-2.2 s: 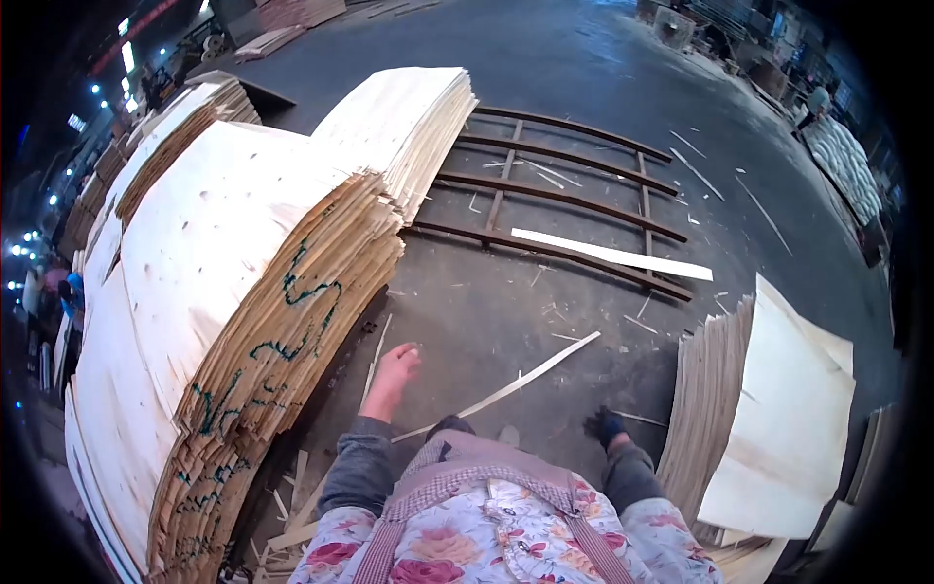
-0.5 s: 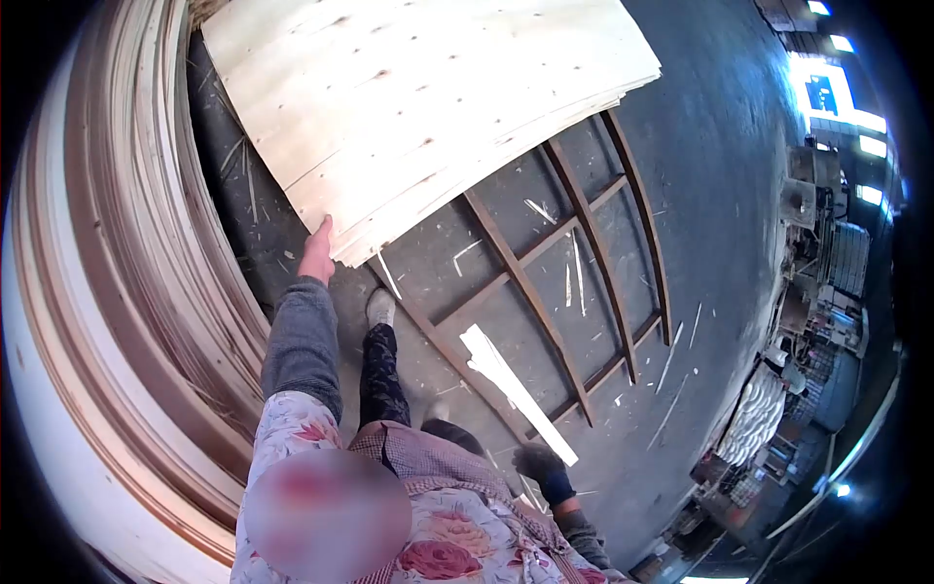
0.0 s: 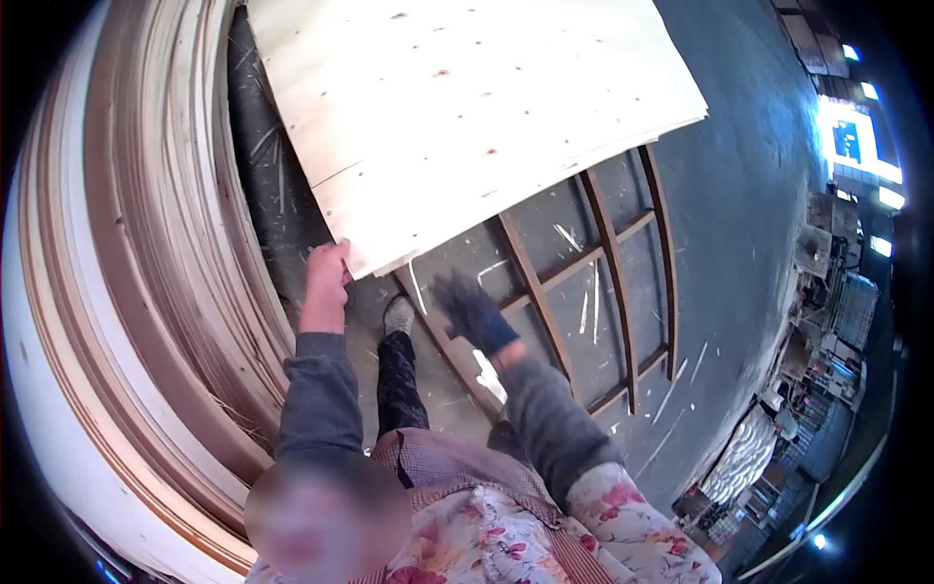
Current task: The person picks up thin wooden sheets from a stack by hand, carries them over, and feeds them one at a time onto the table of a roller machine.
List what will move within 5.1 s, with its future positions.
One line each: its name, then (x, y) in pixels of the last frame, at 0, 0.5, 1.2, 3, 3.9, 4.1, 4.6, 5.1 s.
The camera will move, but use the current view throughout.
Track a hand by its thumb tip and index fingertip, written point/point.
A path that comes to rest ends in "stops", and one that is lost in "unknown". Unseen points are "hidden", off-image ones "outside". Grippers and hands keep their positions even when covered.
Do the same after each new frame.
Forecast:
pale veneer sheets with small dark knots: (460, 102) (557, 181) (586, 322) hidden outside outside outside hidden
left hand: (348, 241)/(347, 243) (432, 312)/(418, 306) (392, 278)/(386, 281) unknown
right hand: (446, 299)/(441, 275) (494, 270)/(490, 257) (668, 417)/(667, 408) unknown

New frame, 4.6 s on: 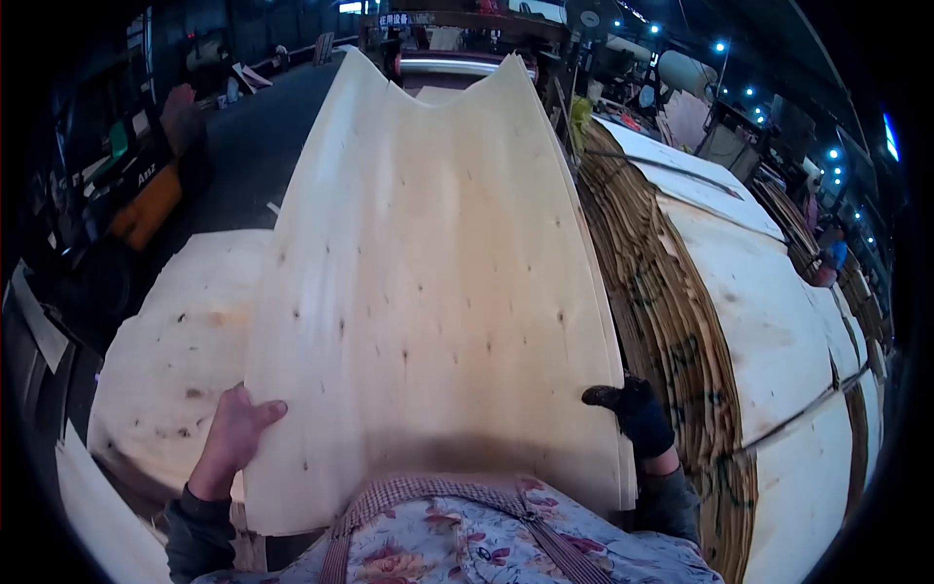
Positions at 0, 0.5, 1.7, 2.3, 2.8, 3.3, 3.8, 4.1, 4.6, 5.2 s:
pale veneer sheets with small dark knots: (435, 285) (450, 169) (462, 129) (466, 129) (463, 129) (455, 127) (469, 129) stops
left hand: (282, 403)/(283, 392) (371, 174)/(369, 177) (391, 123)/(387, 125) (391, 131)/(386, 128) (415, 130)/(410, 121) (412, 130)/(407, 123) (411, 140)/(409, 135) (441, 167)/(446, 161) (451, 191)/(461, 189) (475, 203)/(482, 205)
right hand: (605, 399)/(590, 391) (556, 188)/(544, 189) (539, 139)/(539, 141) (533, 138)/(544, 136) (493, 140)/(501, 135) (477, 149)/(483, 149) (460, 218)/(459, 218) (430, 283)/(438, 289) (418, 330)/(425, 336) (442, 324)/(446, 329)

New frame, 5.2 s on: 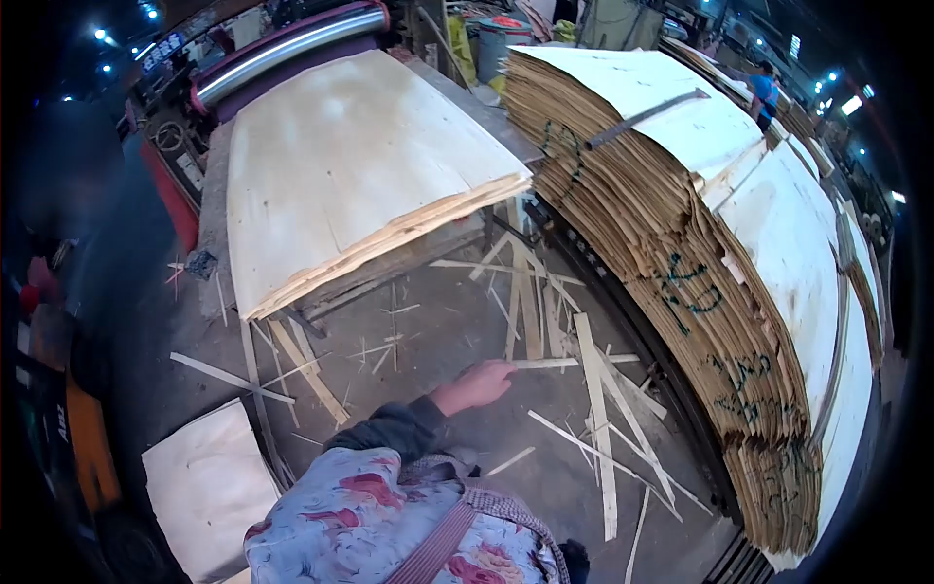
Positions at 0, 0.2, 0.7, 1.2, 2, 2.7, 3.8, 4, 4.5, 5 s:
smooth whitish veneer sheets with faint stripes: hidden hidden hidden (822, 527) (822, 527) (822, 527) (824, 494) (827, 493) (832, 492) (832, 508)
left hand: (507, 384)/(513, 373) (575, 420)/(583, 409) (677, 541)/(685, 531) (744, 547)/(746, 543) unknown
right hand: (563, 543)/(562, 536) (578, 553)/(575, 547) outside outside outside outside (792, 527)/(783, 527) (795, 528)/(788, 528) (801, 527)/(796, 525) (811, 540)/(808, 537)

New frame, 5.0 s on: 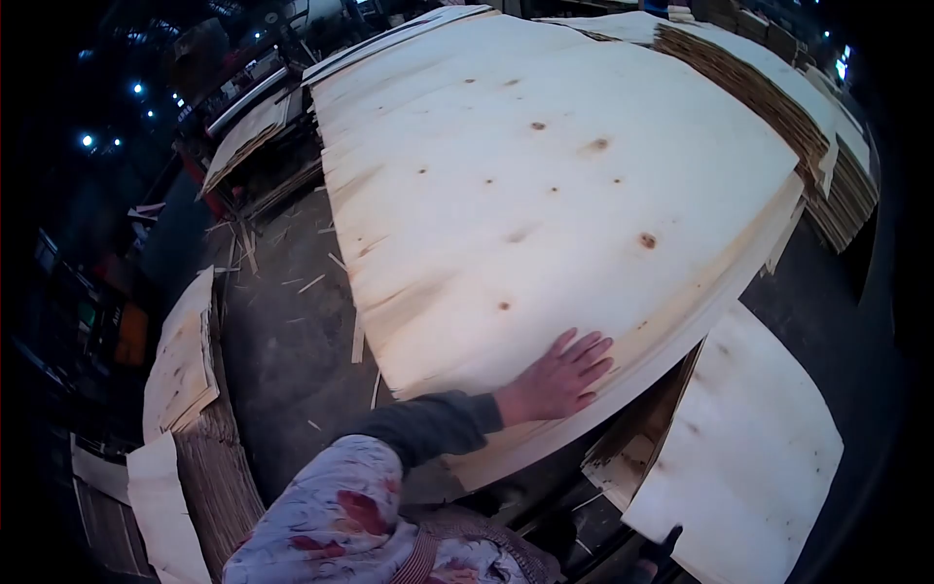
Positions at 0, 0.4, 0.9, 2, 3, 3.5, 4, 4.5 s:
smooth whitish veneer sheets with faint stripes: (744, 445) (700, 485) (693, 560) (667, 563) outside outside outside (149, 415)
left hand: (594, 397)/(610, 361) (584, 390)/(600, 359) (573, 518)/(580, 489) (607, 472)/(600, 483) (520, 574)/(529, 561) unknown
right hand: (682, 526)/(677, 514) outside/(610, 571) outside outside unknown

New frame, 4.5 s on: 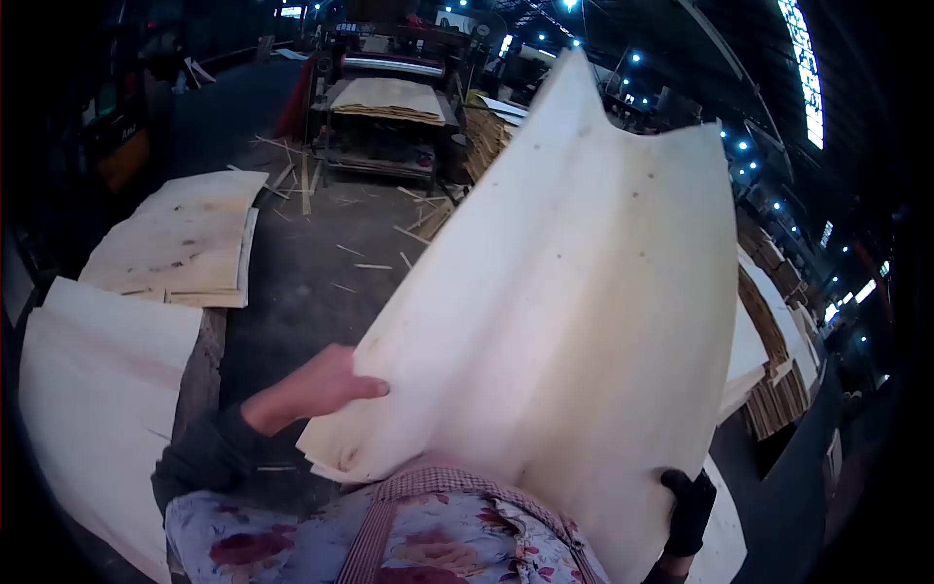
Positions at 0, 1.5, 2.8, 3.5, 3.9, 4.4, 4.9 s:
smooth whitish veneer sheets with faint stripes: (569, 314) (373, 89) (388, 92) (385, 98) (385, 98) (385, 98) hidden
left hand: (387, 387)/(388, 370) (341, 89)/(338, 92) (341, 89)/(339, 92) (329, 93)/(325, 96) (353, 95)/(354, 93) (395, 136)/(402, 140) (439, 194)/(444, 203)
right hand: (676, 478)/(669, 478) (418, 93)/(415, 94) (438, 104)/(440, 107) (411, 128)/(411, 130) (391, 139)/(389, 139) (316, 208)/(326, 210) (312, 268)/(323, 280)

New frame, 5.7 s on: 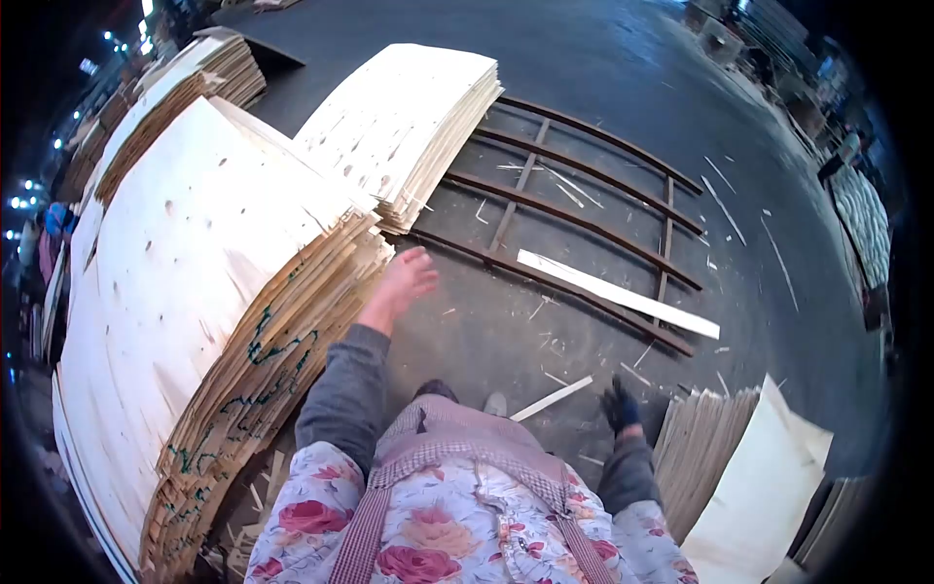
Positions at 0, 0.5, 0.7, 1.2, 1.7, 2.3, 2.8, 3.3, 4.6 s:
wavy veneer sheets with large knots and brown streaks: (397, 117) (397, 117) (397, 117) (374, 114) (362, 108) (411, 106) (409, 111) (399, 128) (414, 155)
left hand: (429, 259)/(426, 251) (387, 173)/(391, 180) (374, 189)/(373, 206) (368, 184)/(373, 193) (363, 175)/(367, 181) (475, 145)/(479, 150) (409, 169)/(425, 176) (378, 187)/(383, 189) (334, 185)/(329, 187)
right hand: (622, 389)/(619, 377) (505, 210)/(496, 199) (513, 208)/(508, 201) (494, 169)/(486, 171) (449, 151)/(445, 157) (488, 114)/(486, 119) (471, 85)/(471, 88) (466, 70)/(465, 78) (500, 100)/(502, 103)

